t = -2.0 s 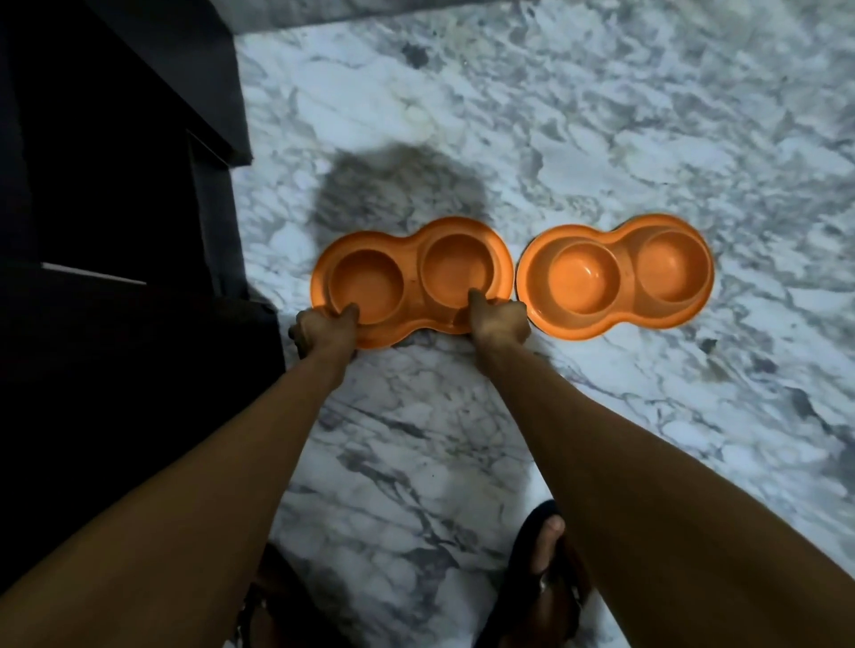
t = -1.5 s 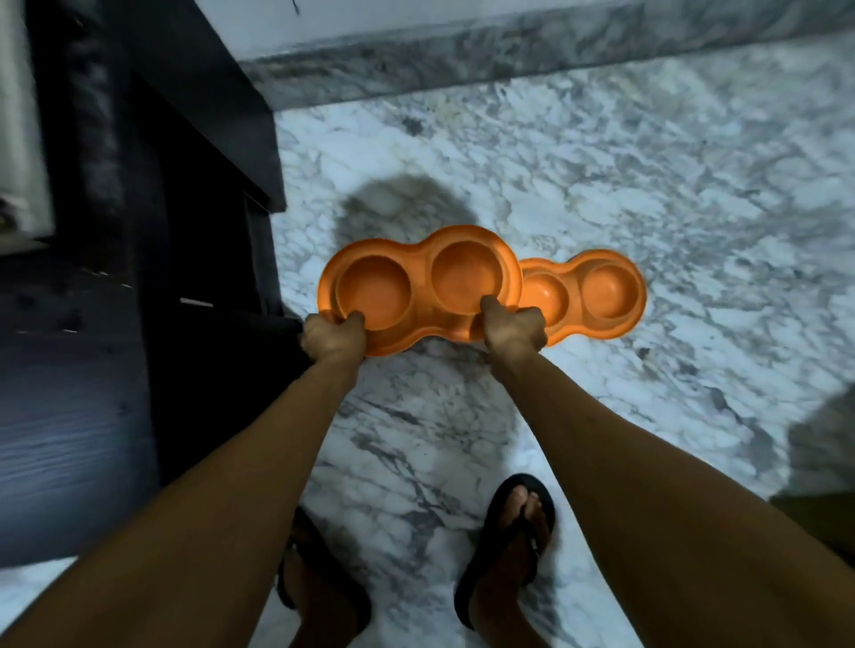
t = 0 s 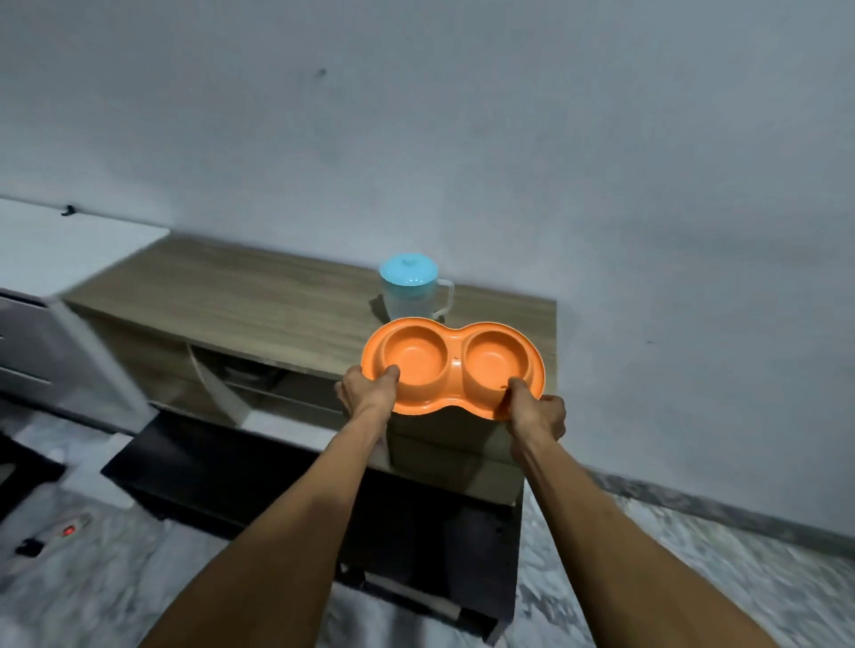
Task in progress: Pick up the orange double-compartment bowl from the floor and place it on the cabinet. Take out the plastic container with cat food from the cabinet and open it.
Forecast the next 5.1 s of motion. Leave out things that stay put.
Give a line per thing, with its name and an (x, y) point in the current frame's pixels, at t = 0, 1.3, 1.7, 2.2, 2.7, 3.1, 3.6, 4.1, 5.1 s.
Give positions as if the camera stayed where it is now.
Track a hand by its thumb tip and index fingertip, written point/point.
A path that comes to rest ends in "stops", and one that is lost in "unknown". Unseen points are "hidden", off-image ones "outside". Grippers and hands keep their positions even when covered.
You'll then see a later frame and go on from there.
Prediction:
orange double-compartment bowl: (454, 366) (328, 314) stops
clear plastic cat food container: hidden hidden hidden hidden hidden (232, 365) (232, 365) (247, 373) (163, 395)
clear clip-on lid with sticker: hidden hidden hidden hidden hidden hidden (214, 356) (247, 361) (159, 382)
left hand: (396, 365)/(374, 371) (287, 301)/(279, 317) (292, 301)/(281, 320) (285, 295)/(274, 320) (227, 309)/(222, 329) (151, 351)/(155, 370) (188, 366)/(195, 373) (220, 363)/(228, 365) (136, 391)/(148, 400)
right hand: (516, 373)/(532, 394) (354, 313)/(372, 333) (359, 315)/(375, 336) (353, 316)/(367, 338) (322, 345)/(334, 368) (271, 385)/(276, 398) (250, 395)/(251, 402) (266, 372)/(280, 373) (192, 399)/(199, 394)

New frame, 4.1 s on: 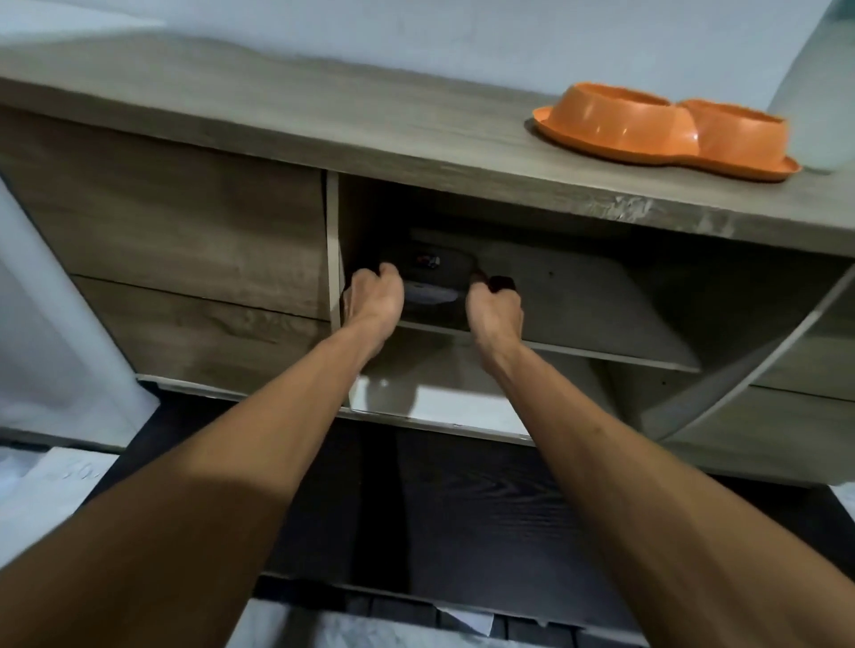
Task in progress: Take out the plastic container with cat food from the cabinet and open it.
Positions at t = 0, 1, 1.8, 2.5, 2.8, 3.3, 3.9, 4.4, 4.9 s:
clear plastic cat food container: (427, 287) (497, 268) outside (438, 27) (442, 27) (443, 64) (445, 51) (436, 66) (432, 79)
clear clip-on lid with sticker: (427, 261) (500, 207) outside outside outside (444, 41) (444, 27) (442, 43) (441, 54)
left hand: (378, 263)/(372, 276) (395, 248)/(407, 295) outside (390, 37)/(389, 58) outside/(367, 42) outside/(371, 60) outside/(367, 41) (433, 49)/(372, 88) (439, 48)/(388, 102)
right hand: (478, 280)/(485, 289) (604, 276)/(559, 278) outside (499, 38)/(486, 50) (527, 29)/(504, 57) (531, 37)/(510, 87) (534, 24)/(519, 70) (445, 0)/(455, 48) (419, 29)/(438, 79)

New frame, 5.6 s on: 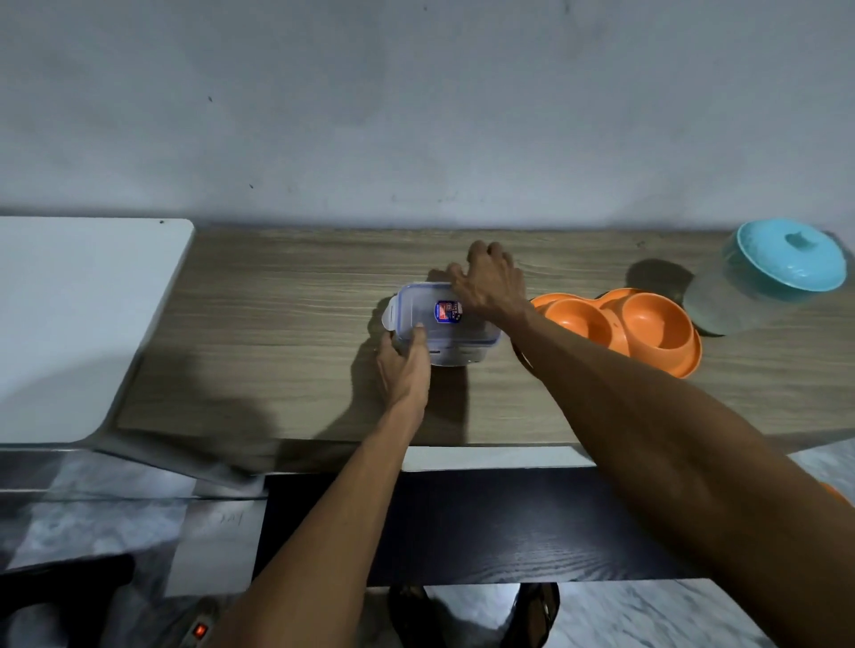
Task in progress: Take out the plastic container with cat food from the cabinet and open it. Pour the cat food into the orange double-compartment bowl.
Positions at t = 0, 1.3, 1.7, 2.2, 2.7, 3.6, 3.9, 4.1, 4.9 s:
clear plastic cat food container: (445, 330) (447, 322) (447, 323) (447, 324) (455, 317) (697, 282) (681, 284) stops
clear clip-on lid with sticker: (448, 311) (461, 243) (451, 265) stops
left hand: (420, 325)/(398, 327) (400, 337)/(417, 347) (399, 333)/(414, 347) (400, 334)/(418, 353) (395, 329)/(412, 352) (569, 373)/(538, 338) (567, 374)/(535, 330) stops
right hand: (452, 267)/(472, 262) (499, 243)/(499, 240) (488, 255)/(490, 255) (480, 288)/(496, 299) (493, 316)/(491, 317) (692, 268)/(718, 276) (668, 274)/(698, 274) (667, 278)/(703, 270) (662, 290)/(699, 279)

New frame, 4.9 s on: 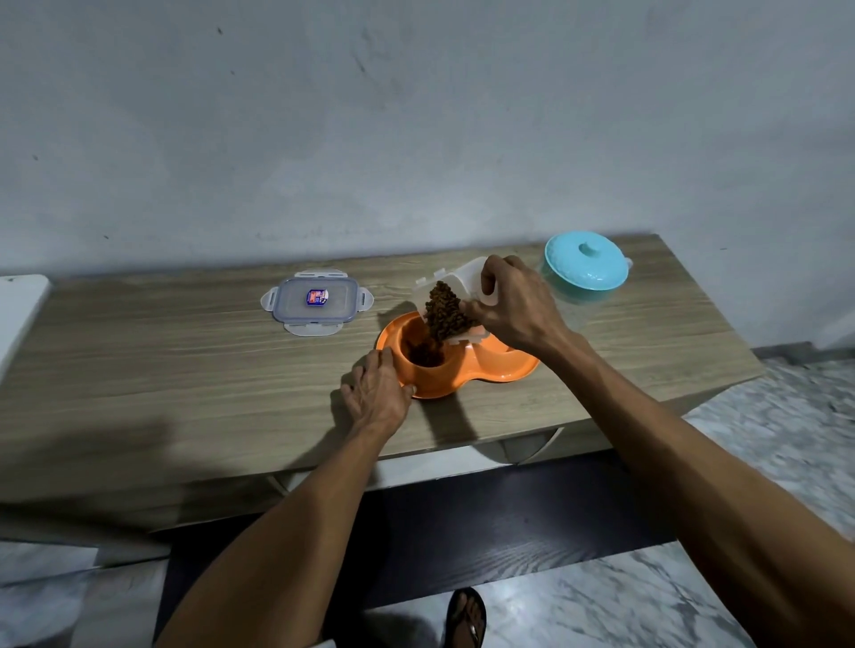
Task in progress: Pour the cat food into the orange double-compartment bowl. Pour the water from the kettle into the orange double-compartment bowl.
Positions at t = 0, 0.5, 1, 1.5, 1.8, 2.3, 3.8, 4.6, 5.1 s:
clear plastic cat food container: (457, 302) (457, 302) (470, 282) (431, 265) (422, 271) (418, 278) stops
clear water pitcher with blue lid: (583, 277) (583, 277) (583, 277) (583, 277) (583, 277) (583, 277) (571, 280) stops
left hand: (415, 388)/(391, 348) (417, 387)/(390, 348) (417, 386)/(388, 347) (415, 384)/(384, 347) (415, 384)/(383, 344) (415, 383)/(383, 344) (512, 358)/(467, 319) (505, 356)/(467, 318) (504, 356)/(467, 316)
right hand: (463, 303)/(489, 291) (465, 302)/(490, 290) (500, 267)/(515, 262) (464, 254)/(466, 259) (455, 257)/(456, 261) (450, 267)/(450, 275) (630, 249)/(616, 261) (608, 242)/(611, 256) (608, 232)/(617, 248)

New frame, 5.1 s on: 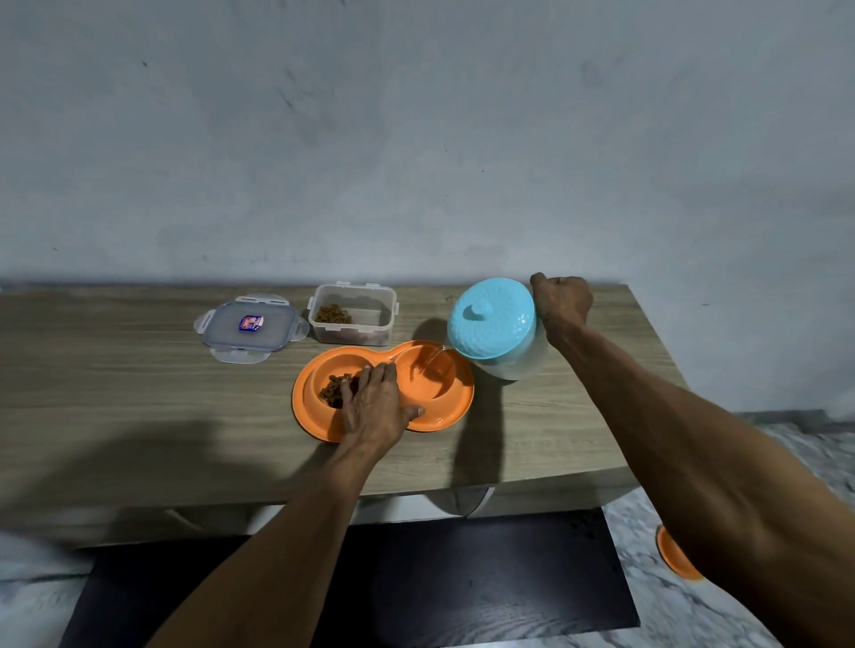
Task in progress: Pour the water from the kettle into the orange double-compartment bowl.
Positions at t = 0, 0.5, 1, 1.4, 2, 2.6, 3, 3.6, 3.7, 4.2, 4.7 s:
right hand: (540, 281)/(543, 300) (544, 280)/(547, 298) (544, 278)/(549, 296) (544, 280)/(550, 297) (545, 280)/(549, 297) (545, 277)/(549, 294) (544, 279)/(548, 296) (543, 294)/(546, 304) (544, 297)/(546, 306) (545, 302)/(546, 306) (573, 304)/(554, 316)

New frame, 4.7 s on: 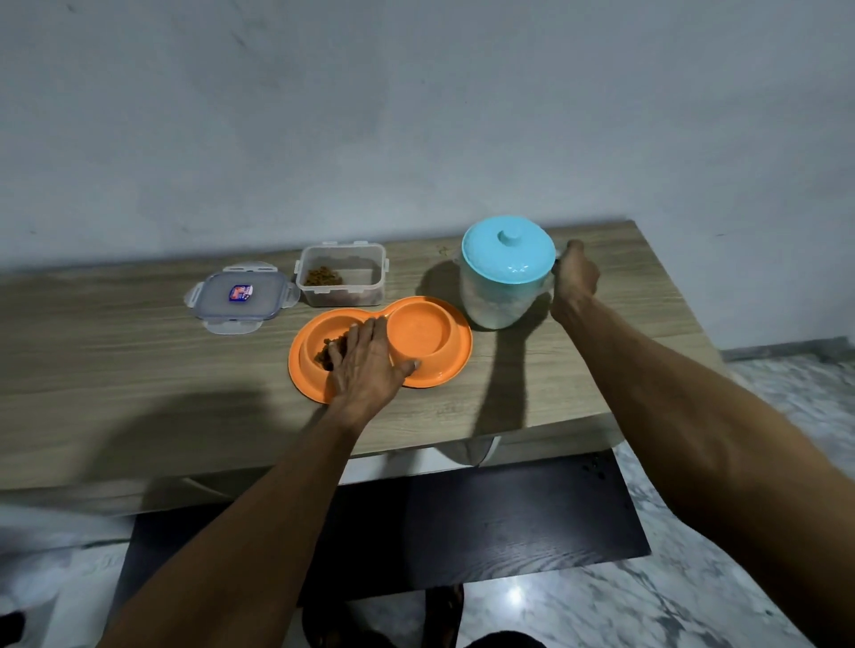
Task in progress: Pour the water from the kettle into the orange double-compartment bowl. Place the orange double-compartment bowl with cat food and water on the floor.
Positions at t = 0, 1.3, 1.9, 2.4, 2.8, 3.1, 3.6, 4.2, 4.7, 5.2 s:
orange double-compartment bowl: (381, 347) (382, 355) (502, 408) (791, 511) outside outside (806, 431) (650, 462) (622, 467) (627, 468)
left hand: (418, 357)/(381, 315) (327, 358)/(310, 371) (441, 400)/(416, 402) (720, 488)/(664, 481) outside/(811, 491) outside/(840, 453) (778, 431)/(747, 435) (627, 464)/(620, 470) (598, 469)/(591, 473) (607, 468)/(589, 475)
right hand: (571, 244)/(552, 258) (441, 342)/(469, 355) (583, 417)/(603, 436) outside outside outside outside (684, 462)/(690, 468) (655, 469)/(660, 474) (666, 469)/(668, 472)

